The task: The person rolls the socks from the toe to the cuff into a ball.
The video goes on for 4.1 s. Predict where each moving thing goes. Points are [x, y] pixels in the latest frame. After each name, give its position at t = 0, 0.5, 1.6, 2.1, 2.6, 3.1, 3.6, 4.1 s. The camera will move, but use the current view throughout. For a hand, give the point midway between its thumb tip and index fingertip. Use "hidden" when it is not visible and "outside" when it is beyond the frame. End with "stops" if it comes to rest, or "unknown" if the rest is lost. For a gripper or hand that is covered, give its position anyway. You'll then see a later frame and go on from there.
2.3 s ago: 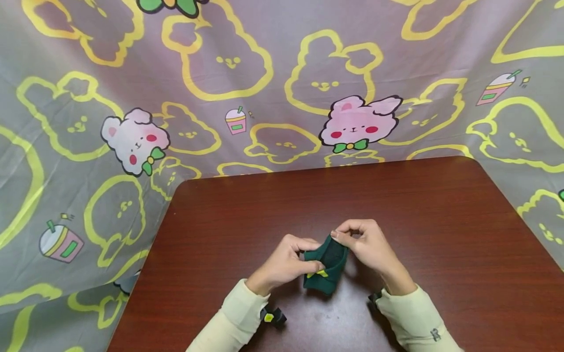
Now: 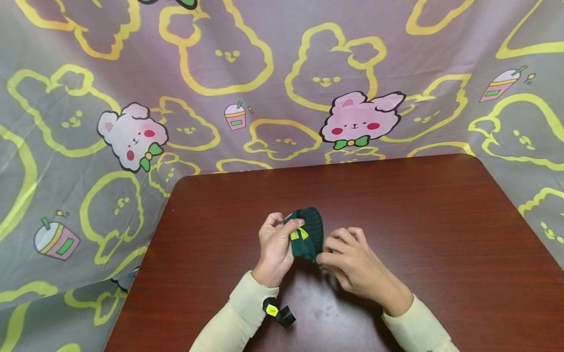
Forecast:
dark green socks with yellow markings: [305, 235] [312, 226] [312, 228] [308, 224] [315, 221] [319, 227] [327, 229] [334, 222]
left hand: [292, 222] [306, 207] [314, 219] [305, 212] [313, 208] [320, 227] [322, 228] [327, 224]
right hand: [319, 266] [335, 239] [335, 244] [333, 252] [336, 242] [344, 236] [336, 229] [335, 222]

